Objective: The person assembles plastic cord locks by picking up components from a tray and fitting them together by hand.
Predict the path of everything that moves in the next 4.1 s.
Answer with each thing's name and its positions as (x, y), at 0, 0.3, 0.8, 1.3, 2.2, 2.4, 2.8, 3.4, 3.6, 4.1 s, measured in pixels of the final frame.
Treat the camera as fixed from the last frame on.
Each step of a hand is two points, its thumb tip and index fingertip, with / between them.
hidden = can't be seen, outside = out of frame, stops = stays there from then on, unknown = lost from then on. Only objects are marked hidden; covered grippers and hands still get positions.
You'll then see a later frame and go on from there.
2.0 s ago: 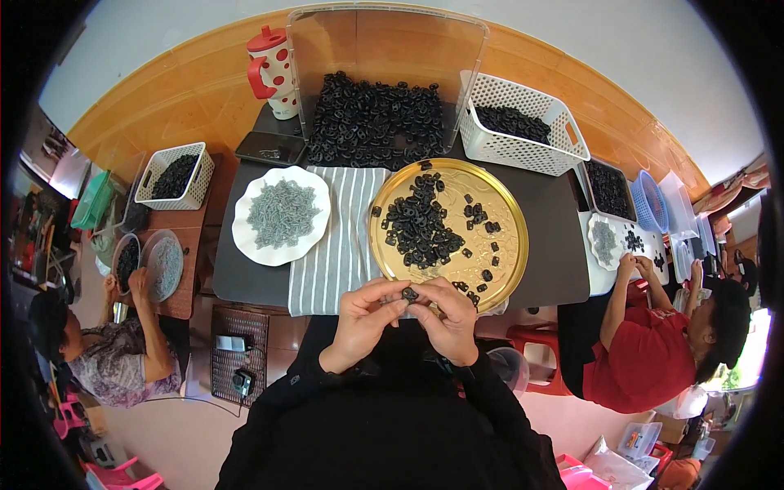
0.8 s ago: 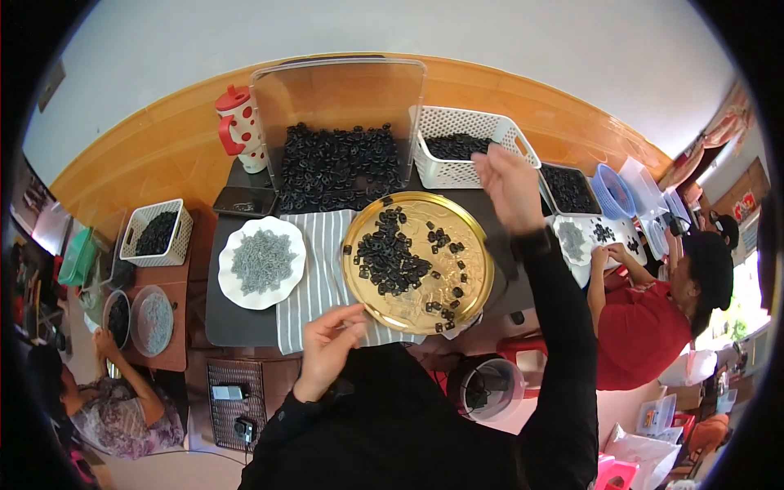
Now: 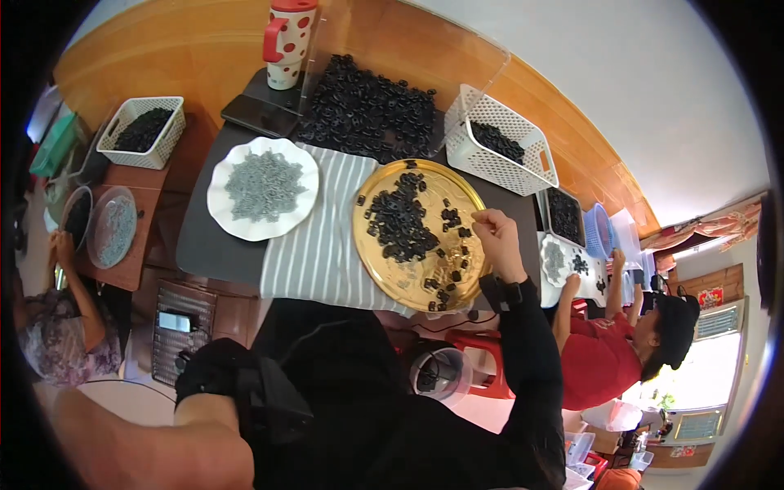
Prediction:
black cord lock plunger: hidden hidden hidden hidden (399, 314) (397, 314) (385, 296) (379, 292) (377, 293) (391, 298)
left hand: (192, 427)/(185, 397) (161, 423)/(146, 387) (134, 402)/(118, 366) (108, 372)/(92, 319) (394, 318)/(406, 308) (391, 314)/(399, 308) (380, 298)/(384, 288) (372, 292)/(378, 279) (371, 293)/(377, 280) (383, 297)/(390, 285)
right hand: (472, 223)/(470, 217) (458, 223)/(454, 207) (456, 227)/(449, 213) (441, 227)/(441, 224) (407, 320)/(405, 316) (404, 321)/(402, 316) (420, 293)/(421, 285) (409, 283)/(407, 262) (422, 281)/(419, 268) (402, 293)/(399, 292)

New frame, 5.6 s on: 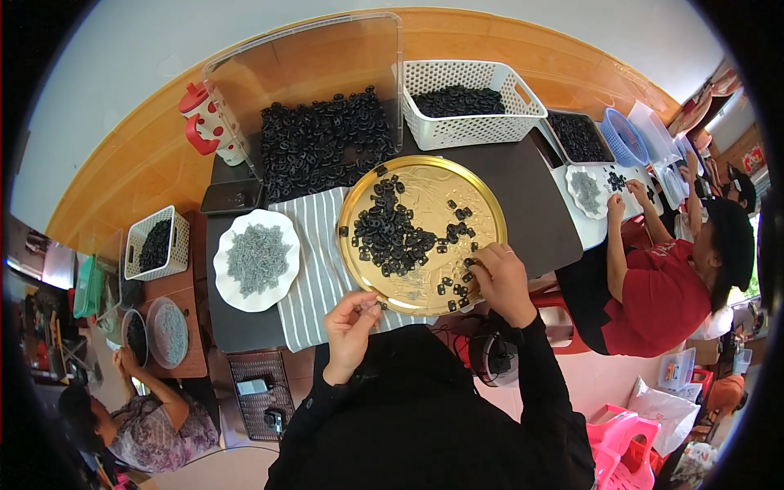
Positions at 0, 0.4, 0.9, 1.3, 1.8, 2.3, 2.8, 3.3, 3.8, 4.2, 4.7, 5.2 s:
black cord lock housing: (469, 262) (457, 264) (414, 282) (421, 284) (411, 298) (403, 304) (402, 305) (400, 304) (403, 307) (405, 311) (404, 316) hidden
black cord lock plunger: (382, 305) (383, 306) (388, 303) (391, 305) (404, 313) (402, 314) (404, 314) hidden hidden hidden hidden hidden
small metal spring: hidden hidden (388, 297) (391, 299) (404, 307) hidden hidden hidden hidden hidden hidden hidden
left hand: (377, 308)/(376, 293) (378, 309)/(377, 295) (382, 307)/(382, 290) (385, 308)/(385, 291) (398, 316)/(401, 294) (397, 316)/(400, 296) (397, 316)/(399, 296) (395, 313)/(395, 293) (398, 317)/(399, 296) (399, 321)/(401, 302) (400, 324)/(401, 309) (393, 321)/(392, 297)
right hand: (479, 265)/(481, 260) (467, 270)/(464, 262) (420, 291)/(411, 279) (426, 284)/(417, 276) (419, 297)/(407, 287) (412, 305)/(404, 296) (412, 304)/(408, 299) (405, 315)/(400, 298) (408, 315)/(404, 295) (410, 318)/(407, 300) (409, 319)/(406, 305) (439, 266)/(432, 256)

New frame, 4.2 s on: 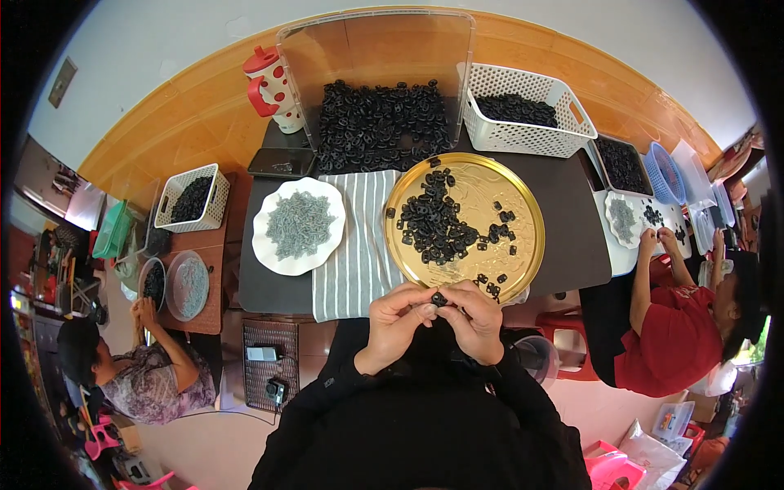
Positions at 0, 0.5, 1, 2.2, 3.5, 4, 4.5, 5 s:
left hand: (431, 308)/(436, 289) (430, 310)/(435, 296) (424, 307)/(427, 283) (421, 309)/(427, 297) (382, 284)/(380, 272) (423, 299)/(424, 289) (438, 304)/(443, 298) (424, 301)/(428, 294)
right hand: (441, 306)/(443, 288) (441, 307)/(442, 292) (478, 260)/(473, 250) (479, 221)/(476, 215) (474, 211)/(476, 204) (472, 269)/(477, 266) (452, 303)/(448, 299) (468, 270)/(463, 262)

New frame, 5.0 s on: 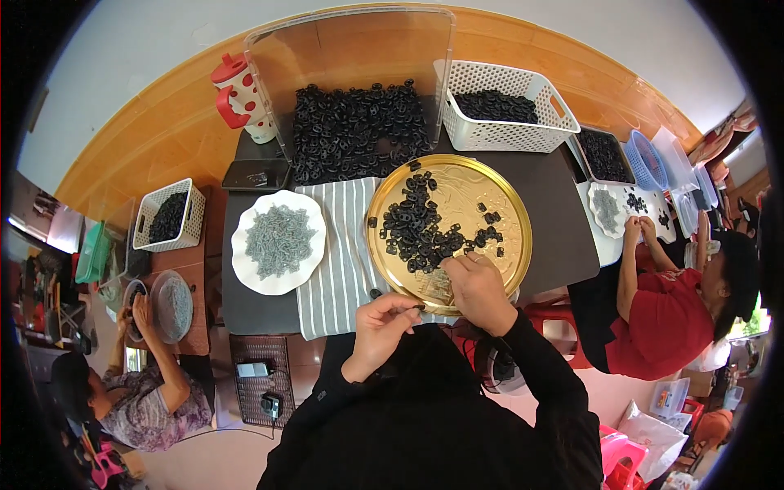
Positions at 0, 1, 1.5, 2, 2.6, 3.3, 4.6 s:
black cord lock housing: (375, 294) (375, 294) (375, 294) (375, 294) (375, 293) (391, 294) (403, 300)
black cord lock plunger: (419, 311) (430, 309) (430, 312) (431, 306) (443, 300) (398, 308) (408, 305)
left hand: (414, 311)/(418, 303) (422, 310)/(428, 305) (422, 310)/(428, 308) (422, 307)/(427, 302) (379, 299)/(375, 287) (381, 295)/(390, 287) (402, 311)/(403, 291)
right hand: (456, 276)/(451, 268) (442, 302)/(439, 301) (438, 307)/(437, 305) (441, 302)/(442, 298) (451, 300)/(446, 295) (407, 306)/(406, 309) (413, 301)/(413, 306)

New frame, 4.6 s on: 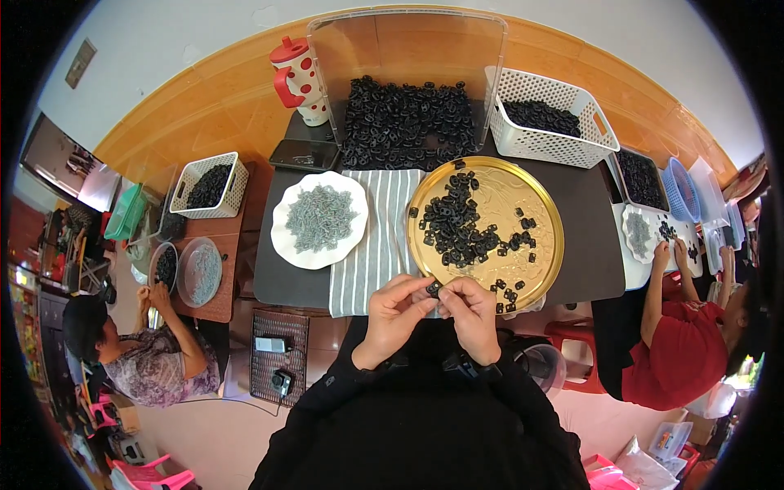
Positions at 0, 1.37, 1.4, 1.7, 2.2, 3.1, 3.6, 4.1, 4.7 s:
black cord lock housing: (434, 289) (435, 301) (434, 301) (435, 306) (440, 308) hidden hidden hidden hidden
left hand: (431, 300)/(434, 280) (431, 310)/(434, 290) (431, 310)/(435, 290) (434, 313)/(438, 293) (436, 310)/(440, 295) (421, 305)/(425, 286) (420, 306)/(425, 289) (420, 308)/(423, 292) (426, 309)/(430, 294)
right hand: (442, 292)/(442, 297) (443, 309)/(441, 294) (443, 310)/(442, 294) (443, 313)/(442, 297) (446, 310)/(445, 300) (487, 212)/(482, 205) (470, 230)/(461, 217) (466, 241)/(460, 232) (469, 269)/(469, 263)

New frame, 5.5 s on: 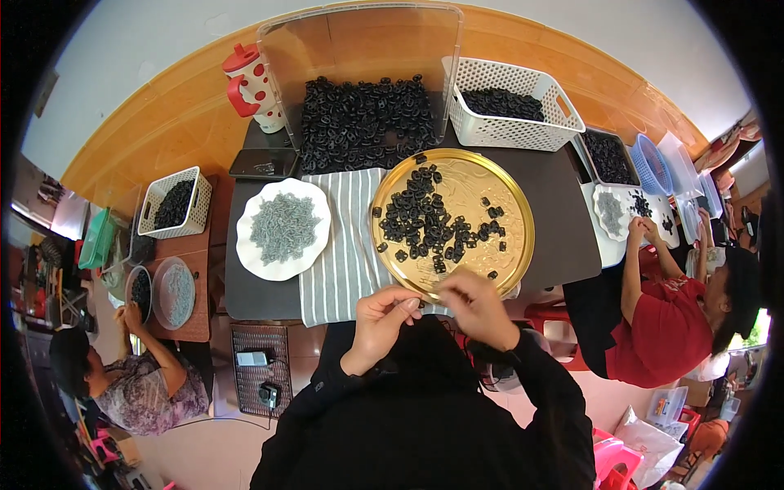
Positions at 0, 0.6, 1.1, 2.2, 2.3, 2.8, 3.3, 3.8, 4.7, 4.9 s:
black cord lock plunger: (419, 307) (410, 289) (411, 290) (410, 290) (409, 289) (407, 289) (406, 290) (403, 288) stops
left hand: (415, 303)/(422, 297) (407, 295)/(415, 283) (406, 293)/(414, 282) (404, 292)/(410, 281) (403, 292)/(409, 281) (402, 293)/(405, 284) (402, 291)/(406, 280) stops
right hand: (449, 290)/(449, 289) (451, 272)/(449, 263) (459, 262)/(459, 256) (418, 287)/(416, 288) (417, 286)/(415, 287) (413, 287)/(415, 289) (435, 276)/(435, 276) (436, 252)/(432, 244) (449, 263)/(448, 255) (474, 264)/(473, 260)

